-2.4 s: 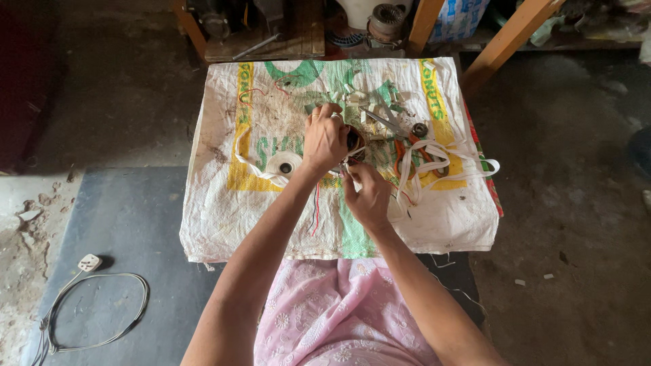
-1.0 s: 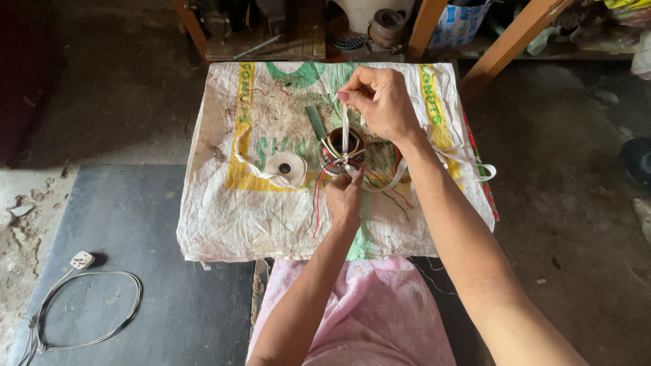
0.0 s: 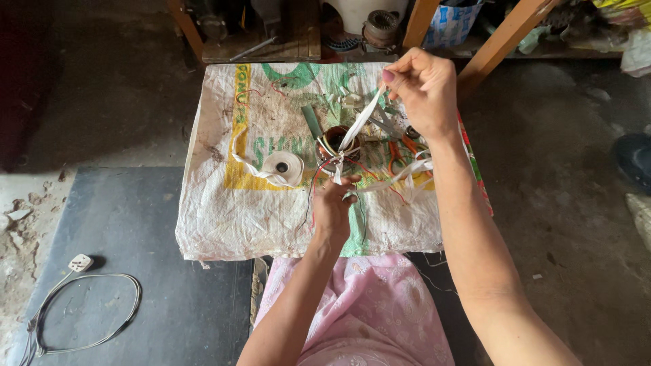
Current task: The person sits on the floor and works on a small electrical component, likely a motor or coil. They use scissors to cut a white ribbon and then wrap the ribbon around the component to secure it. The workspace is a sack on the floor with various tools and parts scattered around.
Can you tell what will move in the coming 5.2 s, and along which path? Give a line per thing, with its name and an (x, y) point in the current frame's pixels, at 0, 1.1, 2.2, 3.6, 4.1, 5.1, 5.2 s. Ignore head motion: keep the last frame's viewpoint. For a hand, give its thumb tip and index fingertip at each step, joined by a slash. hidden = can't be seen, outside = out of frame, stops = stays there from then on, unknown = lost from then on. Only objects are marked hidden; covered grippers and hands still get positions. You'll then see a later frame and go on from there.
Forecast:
white ribbon strip: (358, 124) (403, 140) (340, 193) (329, 199) (339, 193) (338, 187) (337, 188)
left hand: (338, 186)/(344, 183) (343, 251)/(344, 250) (340, 240)/(340, 247) (307, 229)/(315, 233) (336, 251)/(326, 253) (331, 159)/(333, 153) (332, 158)/(332, 154)
right hand: (383, 73)/(388, 77) (452, 45)/(444, 43) (359, 161)/(361, 151) (410, 172)/(420, 180) (356, 148)/(365, 147) (341, 122)/(350, 127) (341, 121)/(351, 126)

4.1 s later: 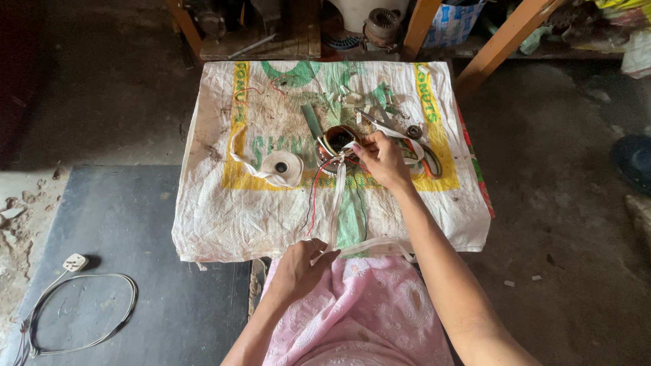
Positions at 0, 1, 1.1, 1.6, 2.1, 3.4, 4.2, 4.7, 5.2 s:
left hand: (336, 252)/(325, 254) (330, 159)/(332, 152) (331, 158)/(331, 154) (331, 159)/(332, 152) (327, 158)/(326, 151) (341, 172)/(318, 129) (337, 164)/(317, 131) stops
right hand: (355, 147)/(364, 146) (341, 121)/(349, 127) (341, 120)/(351, 126) (370, 123)/(375, 121) (347, 162)/(351, 160) (352, 168)/(357, 158) (353, 166)/(355, 160) (353, 162)/(352, 159) (351, 157)/(355, 160)

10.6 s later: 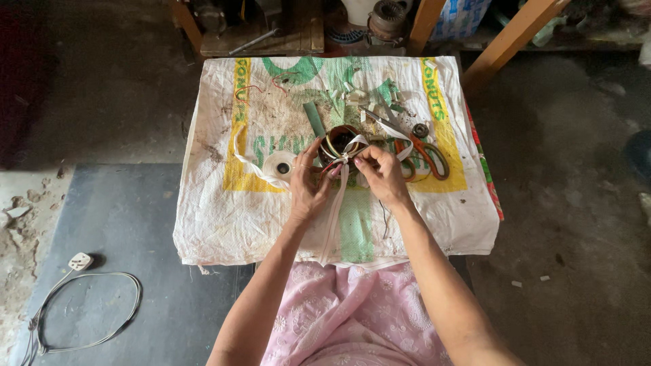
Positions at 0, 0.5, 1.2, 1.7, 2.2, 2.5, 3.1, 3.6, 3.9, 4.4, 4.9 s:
white ribbon strip: (342, 187) (342, 186) (342, 186) (344, 184) (344, 184) (344, 185) (343, 184) (343, 185) (344, 185) (344, 186) (349, 150)
left hand: (338, 168)/(317, 138) (337, 176)/(336, 164) (337, 178)/(343, 164) (338, 181)/(344, 164) (341, 180)/(345, 164) (343, 181)/(346, 164) (342, 180)/(340, 166) (341, 178)/(319, 143) (341, 179)/(331, 151) stops

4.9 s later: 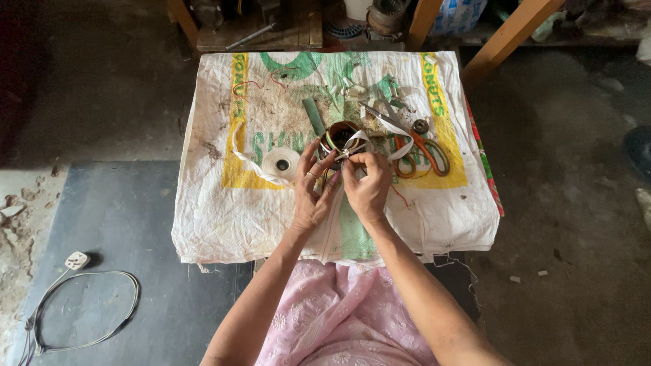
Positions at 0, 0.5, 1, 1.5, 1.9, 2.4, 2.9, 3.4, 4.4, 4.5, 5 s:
white ribbon strip: (351, 146) (351, 145) (354, 143) (352, 143) (354, 144) (352, 143) (344, 182) (343, 182) (353, 144) stops

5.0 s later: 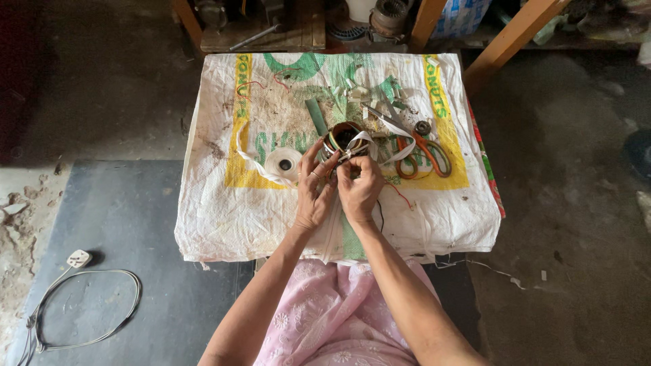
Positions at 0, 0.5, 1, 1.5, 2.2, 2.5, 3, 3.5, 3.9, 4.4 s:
white ribbon strip: (355, 143) (357, 143) (348, 173) (358, 142) (355, 111) (368, 92) (374, 160) (358, 162) (353, 120) (408, 94)
left hand: (336, 180)/(338, 154) (335, 180)/(337, 153) (337, 150)/(334, 130) (352, 188)/(349, 172) (358, 183)/(354, 174) (357, 180)/(357, 174) (357, 174)/(357, 171) (361, 180)/(362, 173) (364, 176)/(366, 171) (362, 173)/(366, 170)
right hand: (344, 164)/(351, 167) (344, 166)/(348, 164) (372, 142)/(380, 127) (369, 134)/(372, 133) (367, 77)/(372, 82) (414, 2)/(418, 11) (388, 126)/(389, 100) (361, 146)/(366, 138) (357, 103)/(361, 96) (448, 30)/(453, 29)

